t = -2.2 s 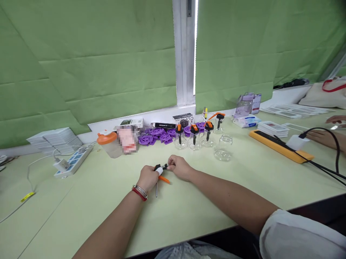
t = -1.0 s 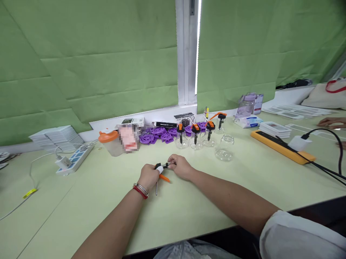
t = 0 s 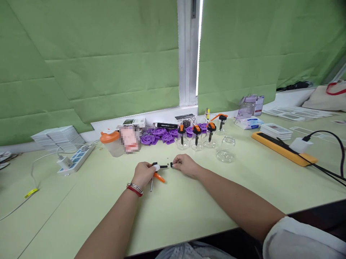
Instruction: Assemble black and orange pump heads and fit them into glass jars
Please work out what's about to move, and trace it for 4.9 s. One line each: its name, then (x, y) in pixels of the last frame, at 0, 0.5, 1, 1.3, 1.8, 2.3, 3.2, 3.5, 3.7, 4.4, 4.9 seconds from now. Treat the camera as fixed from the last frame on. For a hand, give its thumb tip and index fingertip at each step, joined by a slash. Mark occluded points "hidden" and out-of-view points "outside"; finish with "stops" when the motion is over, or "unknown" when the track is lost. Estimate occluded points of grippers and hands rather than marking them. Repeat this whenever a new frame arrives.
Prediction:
black pump head with metal spout: (155, 165) (147, 163) stops
orange pump lever: (159, 177) (155, 171) (154, 166) stops
black dip tube: (172, 165) (181, 162) (184, 161) (186, 160) stops
small metal spring: hidden hidden hidden (177, 163) hidden hidden hidden hidden hidden hidden (181, 156)
left hand: (158, 167)/(155, 170) (152, 163)/(145, 167) (176, 165)/(177, 167) (171, 165)/(173, 168) (173, 159)/(174, 162) (175, 157)/(179, 159) (179, 155)/(182, 157) (182, 163)/(180, 161) (181, 165)/(180, 164) (180, 163)/(180, 162) (165, 159)/(170, 153)
right hand: (173, 166)/(173, 165) (181, 162)/(182, 162) (181, 161)/(182, 162) (183, 161)/(183, 161) (182, 164)/(180, 159) (182, 165)/(179, 160) (180, 160)/(179, 160) (181, 155)/(180, 156) (183, 155)/(182, 157) stops

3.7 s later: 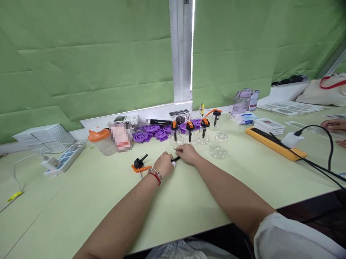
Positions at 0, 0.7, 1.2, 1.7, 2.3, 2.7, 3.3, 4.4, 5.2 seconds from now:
black pump head with metal spout: (138, 163) (138, 163) (138, 163) (138, 163) (137, 163) (137, 163) (150, 168) (146, 183) (135, 162)
orange pump lever: (139, 170) (139, 170) (139, 170) (139, 170) (139, 170) (143, 173) (135, 186) (143, 180) (128, 175)
left hand: (174, 163)/(173, 162) (173, 161)/(173, 160) (158, 157)/(163, 150) (161, 161)/(167, 159) (148, 154)/(154, 151) (142, 167)/(137, 166) (146, 177)/(151, 161) (145, 187)/(153, 180) (135, 167)/(137, 160)
right hand: (176, 152)/(176, 154) (176, 154)/(176, 156) (175, 152)/(176, 155) (175, 152)/(176, 156) (175, 151)/(178, 156) (174, 149)/(176, 154) (159, 171)/(160, 175) (160, 170)/(162, 171) (152, 173)/(152, 174)

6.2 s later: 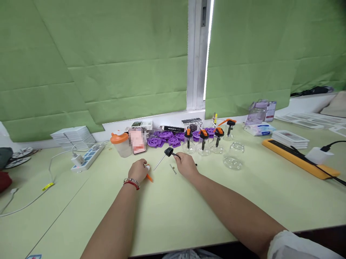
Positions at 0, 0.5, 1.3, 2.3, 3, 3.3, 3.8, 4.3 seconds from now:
black pump head with metal spout: (169, 152) (165, 153) (123, 166) (124, 169) stops
clear glass jar: (189, 146) (189, 146) (189, 146) (189, 146) (187, 147) (186, 148) (179, 160) (161, 196)
black and orange pump head: (188, 133) (188, 133) (188, 133) (188, 133) (187, 133) (186, 134) (177, 141) (162, 162)
black dip tube: (189, 144) (189, 144) (189, 144) (189, 144) hidden hidden hidden (160, 190)
left hand: (148, 167)/(147, 165) (160, 162)/(160, 158) (123, 173)/(121, 173) (121, 179)/(120, 176) (142, 161)/(137, 163) (146, 170)/(147, 168) (159, 162)/(154, 155) (169, 169)/(170, 158)
right hand: (176, 156)/(175, 160) (173, 158)/(172, 162) (176, 171)/(177, 173) (173, 173)/(174, 175) (184, 140)/(186, 129) (185, 138)/(185, 131) (174, 147)/(176, 133) (184, 154)/(186, 156)

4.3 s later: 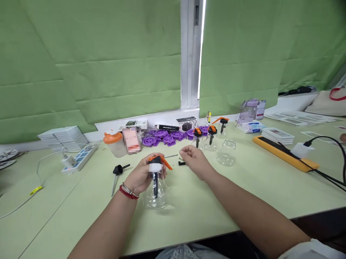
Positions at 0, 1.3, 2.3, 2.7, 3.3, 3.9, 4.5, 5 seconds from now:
clear glass jar: (156, 195) (156, 201) (152, 189) (151, 187) (173, 175) (176, 176) (177, 180) (202, 167)
black and orange pump head: (156, 161) (156, 173) (143, 165) (138, 165) (151, 172) (153, 173) (154, 174) (145, 169)
black dip tube: (156, 189) (156, 198) (152, 187) (150, 184) (172, 173) (175, 174) (174, 179) (163, 164)
left hand: (163, 167)/(164, 157) (161, 169)/(164, 169) (145, 160)/(149, 162) (138, 158)/(143, 161) (155, 163)/(155, 165) (155, 161)/(155, 172) (157, 162)/(154, 172) (145, 159)/(145, 166)
right hand: (178, 153)/(180, 155) (177, 161)/(181, 168) (175, 170)/(174, 173) (172, 170)/(169, 170) (178, 158)/(176, 166) (178, 187)/(174, 162) (178, 172)/(175, 169) (202, 177)/(204, 164)

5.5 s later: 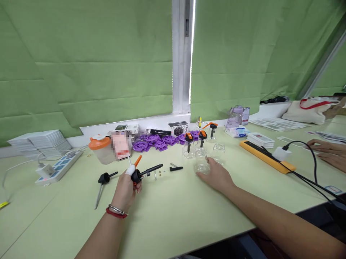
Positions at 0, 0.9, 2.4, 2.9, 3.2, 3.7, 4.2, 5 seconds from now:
black and orange pump head: (136, 176) (147, 171) (158, 179) stops
black dip tube: (156, 168) (163, 167) (168, 177) stops
left hand: (137, 166)/(137, 173) (136, 168)/(143, 167) (164, 180)/(159, 183) stops
right hand: (199, 171)/(206, 158) (169, 167)/(159, 164) (168, 179)/(166, 174) stops

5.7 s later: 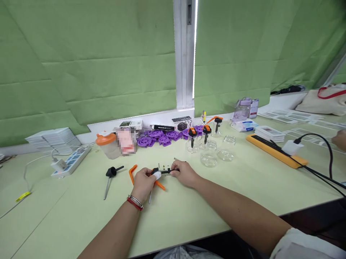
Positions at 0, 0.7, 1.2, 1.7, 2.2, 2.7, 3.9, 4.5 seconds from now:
black and orange pump head: (156, 172) (145, 171) (139, 173) stops
black dip tube: (172, 170) (183, 161) (176, 168) (179, 163) stops
left hand: (160, 172)/(156, 174) (152, 170)/(148, 167) unknown
right hand: (171, 173)/(172, 172) (181, 163)/(181, 161) (177, 168)/(172, 171) (178, 166)/(174, 165) (179, 167)/(178, 167) (180, 168)/(179, 166) (168, 184)/(165, 189) (178, 158)/(177, 159)

